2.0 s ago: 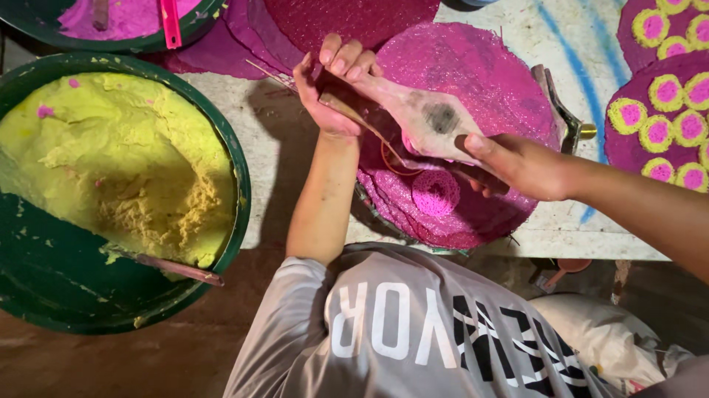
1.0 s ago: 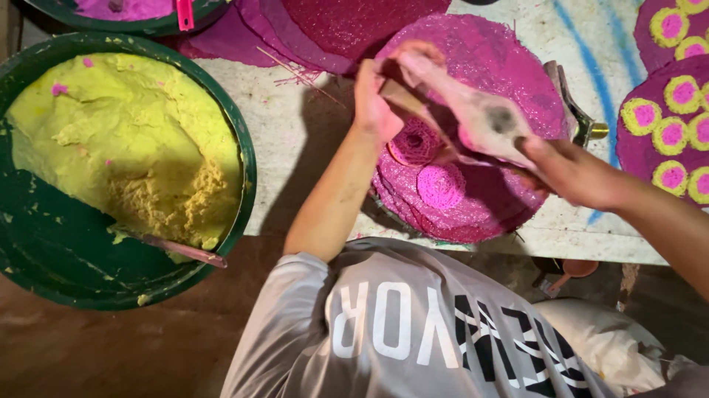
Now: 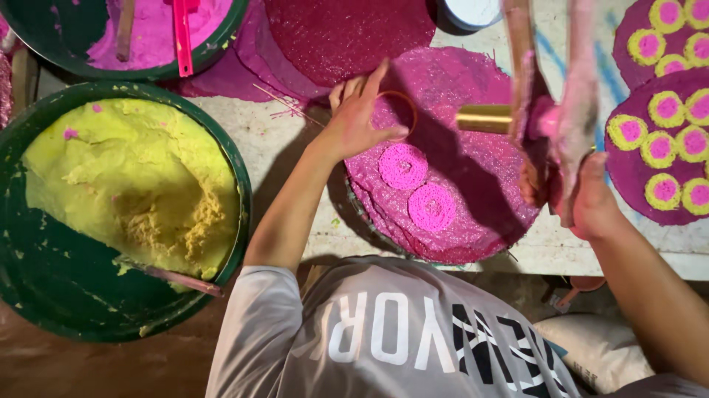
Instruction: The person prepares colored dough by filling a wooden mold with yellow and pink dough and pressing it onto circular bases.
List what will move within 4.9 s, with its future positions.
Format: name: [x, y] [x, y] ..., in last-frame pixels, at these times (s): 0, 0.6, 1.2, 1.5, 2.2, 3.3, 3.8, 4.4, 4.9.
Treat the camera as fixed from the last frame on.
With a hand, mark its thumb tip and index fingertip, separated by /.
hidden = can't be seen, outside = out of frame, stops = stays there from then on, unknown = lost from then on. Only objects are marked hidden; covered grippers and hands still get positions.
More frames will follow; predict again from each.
wooden dough press with brass nozzle: [548, 119] [408, 94] [417, 83] [421, 93] [535, 78] [443, 343] [314, 375] outside [8, 171]
orange plastic ring: [392, 115] [393, 124] [393, 124] [393, 124] [386, 127] [428, 89] stops
flat wooden spatula for pink dough: [125, 29] [125, 29] [125, 29] [125, 29] [125, 29] [125, 29] [125, 29] outside outside
left hand: [407, 139]/[386, 59] [289, 27]/[325, 49] [318, 15]/[339, 34] [333, 31]/[347, 49] [397, 148]/[374, 88] [448, 365]/[473, 326] [273, 366]/[286, 332] [45, 190]/[42, 183] [66, 190]/[52, 183]
right hand: [609, 154]/[529, 175] [445, 99]/[458, 146] [448, 94]/[464, 125] [458, 98]/[471, 135] [579, 135]/[519, 145] [509, 330]/[507, 286] outside/[390, 348] outside outside

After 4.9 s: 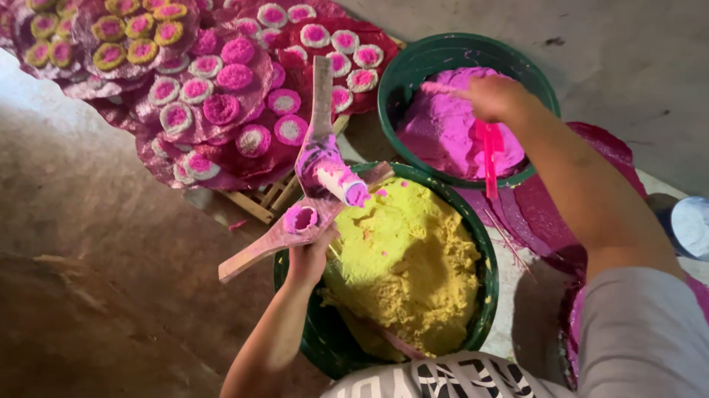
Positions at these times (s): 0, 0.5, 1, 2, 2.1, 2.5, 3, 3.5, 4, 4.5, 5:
wooden dough press with brass nozzle: [314, 197] [308, 202] [299, 190] [368, 237] [376, 245] [383, 246] [380, 233] [327, 180] [352, 167] [310, 128] [565, 298]
flat wooden spatula for pink dough: [449, 91] [432, 134] [482, 163] [413, 268] [411, 281] [451, 281] [466, 261] [468, 242] [434, 215] [447, 191] [444, 148]
scoop of pink dough: hidden hidden [435, 144] [383, 244] [390, 258] [398, 261] [393, 252] [331, 184] [372, 169] [413, 153] hidden
left hand: [333, 226]/[329, 218] [332, 228]/[323, 215] [322, 194]/[313, 174] [390, 248]/[383, 209] [388, 247]/[389, 217] [413, 260]/[406, 236] [388, 252]/[377, 191] [355, 199]/[348, 180] [369, 173]/[375, 153] [323, 150]/[314, 132] [487, 325]/[510, 302]
right hand: [484, 103]/[464, 94] [459, 137]/[452, 138] [515, 178]/[494, 163] [442, 271]/[424, 251] [431, 290]/[416, 267] [494, 283]/[483, 269] [561, 299]/[529, 271] [528, 278]/[514, 250] [456, 251]/[446, 226] [464, 226]/[454, 214] outside

